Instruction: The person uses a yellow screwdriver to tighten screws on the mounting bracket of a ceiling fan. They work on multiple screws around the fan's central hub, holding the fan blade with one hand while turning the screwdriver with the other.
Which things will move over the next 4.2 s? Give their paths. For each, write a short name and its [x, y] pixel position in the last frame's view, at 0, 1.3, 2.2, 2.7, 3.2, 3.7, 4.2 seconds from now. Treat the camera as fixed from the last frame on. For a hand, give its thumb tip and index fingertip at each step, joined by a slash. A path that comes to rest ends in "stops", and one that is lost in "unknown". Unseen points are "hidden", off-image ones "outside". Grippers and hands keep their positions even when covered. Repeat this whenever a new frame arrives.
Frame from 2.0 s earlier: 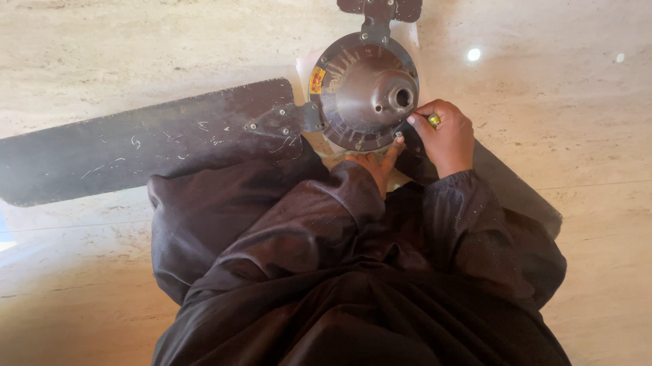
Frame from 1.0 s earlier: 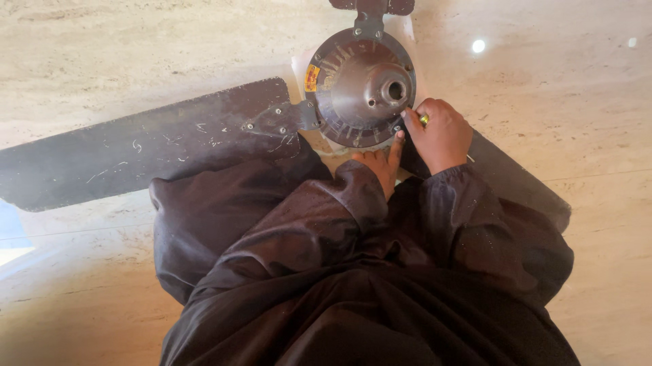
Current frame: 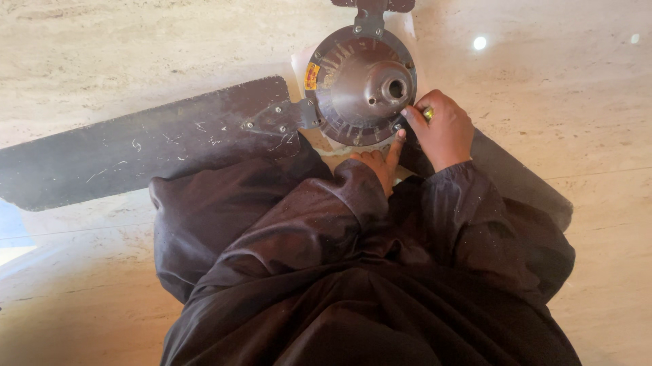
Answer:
yellow screwdriver: [428, 113] [423, 127] [420, 128] [416, 130] [468, 123] [454, 102] [450, 105]
left hand: [387, 187]/[401, 133] [393, 178]/[403, 139] [393, 193]/[402, 143] [392, 198]/[400, 143] [396, 203]/[401, 139] [396, 202]/[403, 140] [402, 204]/[404, 140]
right hand: [408, 110]/[420, 109] [397, 131]/[416, 132] [395, 132]/[411, 123] [399, 133]/[404, 121] [462, 108]/[469, 96] [456, 102]/[479, 84] [451, 108]/[471, 89]

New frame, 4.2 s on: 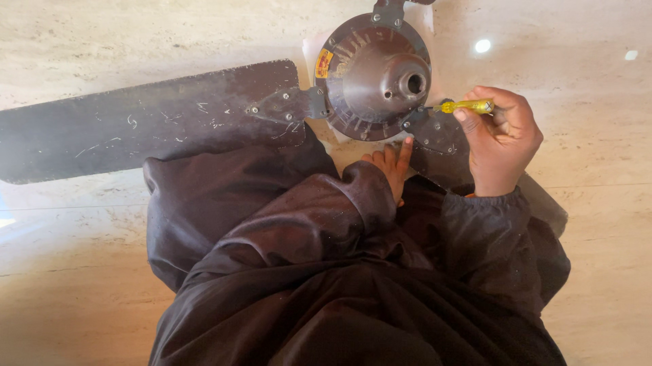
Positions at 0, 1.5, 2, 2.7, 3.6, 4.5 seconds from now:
right hand: [459, 108]/[481, 91] [484, 124]/[493, 88] [475, 111]/[498, 120] [484, 119]/[490, 106] [468, 119]/[494, 117] [473, 117]/[495, 120]

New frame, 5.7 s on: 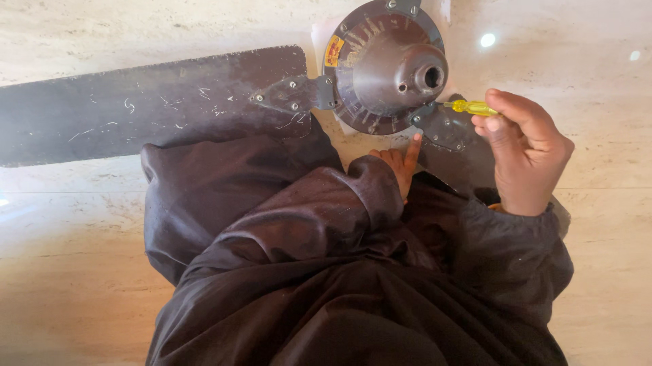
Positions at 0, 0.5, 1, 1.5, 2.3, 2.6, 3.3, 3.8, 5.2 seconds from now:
yellow screwdriver: [467, 106] [469, 108] [466, 106] [468, 104] [482, 44] [482, 44] [504, 124] [470, 129] [458, 125]
left hand: [403, 201]/[414, 136] [400, 200]/[413, 135] [404, 200]/[417, 136] [400, 199]/[414, 135] [406, 197]/[418, 134] [403, 177]/[420, 133] [409, 180]/[422, 130] [404, 173]/[422, 134] [412, 171]/[427, 136]
right hand: [487, 114]/[496, 98] [485, 108]/[507, 108] [488, 113]/[492, 95] [487, 109]/[503, 104] [523, 86]/[531, 105] [496, 57]/[512, 24] [518, 142]/[531, 127] [476, 133]/[508, 115] [481, 132]/[490, 120]

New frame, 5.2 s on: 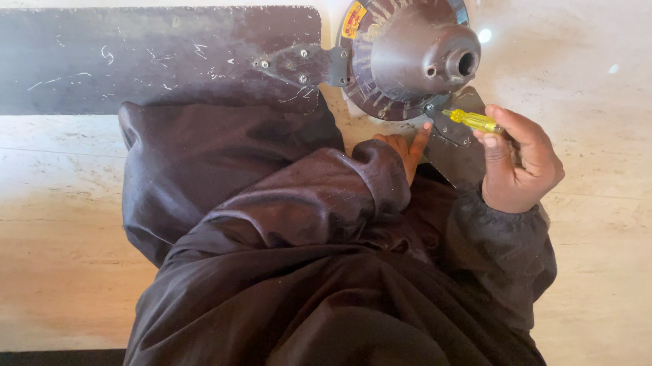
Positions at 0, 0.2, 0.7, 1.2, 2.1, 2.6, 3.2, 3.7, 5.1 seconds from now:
right hand: [487, 129]/[498, 117] [478, 127]/[513, 129] [473, 126]/[498, 109] [492, 133]/[517, 138] [495, 127]/[515, 121] [497, 132]/[509, 118] [493, 129]/[522, 132] [503, 129]/[519, 122] [490, 126]/[508, 153]

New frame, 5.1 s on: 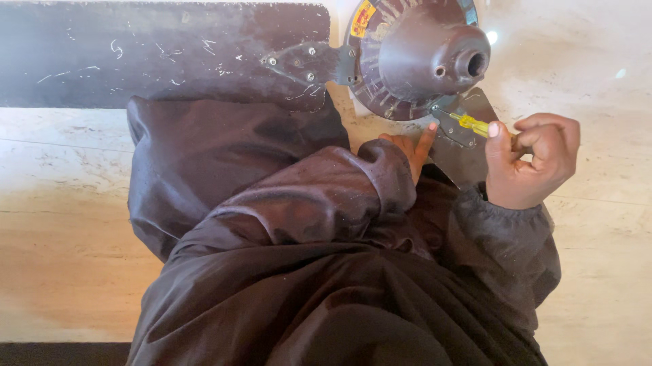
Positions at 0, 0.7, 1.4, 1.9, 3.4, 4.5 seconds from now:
left hand: [409, 167]/[430, 126] [410, 165]/[430, 127] [418, 157]/[436, 120] [411, 155]/[430, 121] [403, 155]/[422, 118] [395, 173]/[417, 118]
right hand: [496, 129]/[513, 156] [486, 137]/[499, 121] [485, 131]/[510, 139] [467, 120]/[494, 106] [461, 124]/[482, 111] [471, 136]/[484, 124]

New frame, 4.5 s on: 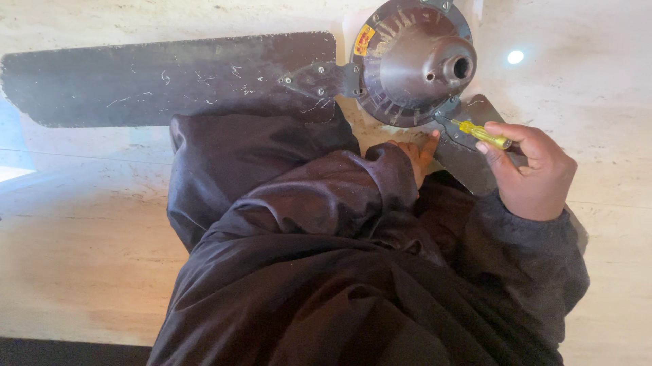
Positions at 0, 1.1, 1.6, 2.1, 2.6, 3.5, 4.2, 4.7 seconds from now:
yellow screwdriver: [475, 130] [468, 126] [469, 123] [463, 123] [468, 117] [466, 82] [467, 76] [471, 66]
left hand: [414, 187]/[433, 132] [417, 164]/[436, 130] [418, 163]/[437, 130] [420, 165]/[439, 128] [417, 182]/[437, 120] [393, 114]/[403, 55] [415, 62]/outside [432, 49]/outside
right hand: [482, 142]/[494, 129] [474, 136]/[489, 123] [478, 130]/[493, 122] [461, 125]/[489, 133] [477, 109]/[508, 135] [451, 67]/[473, 75] [453, 56]/[469, 65] [451, 45]/[464, 56]

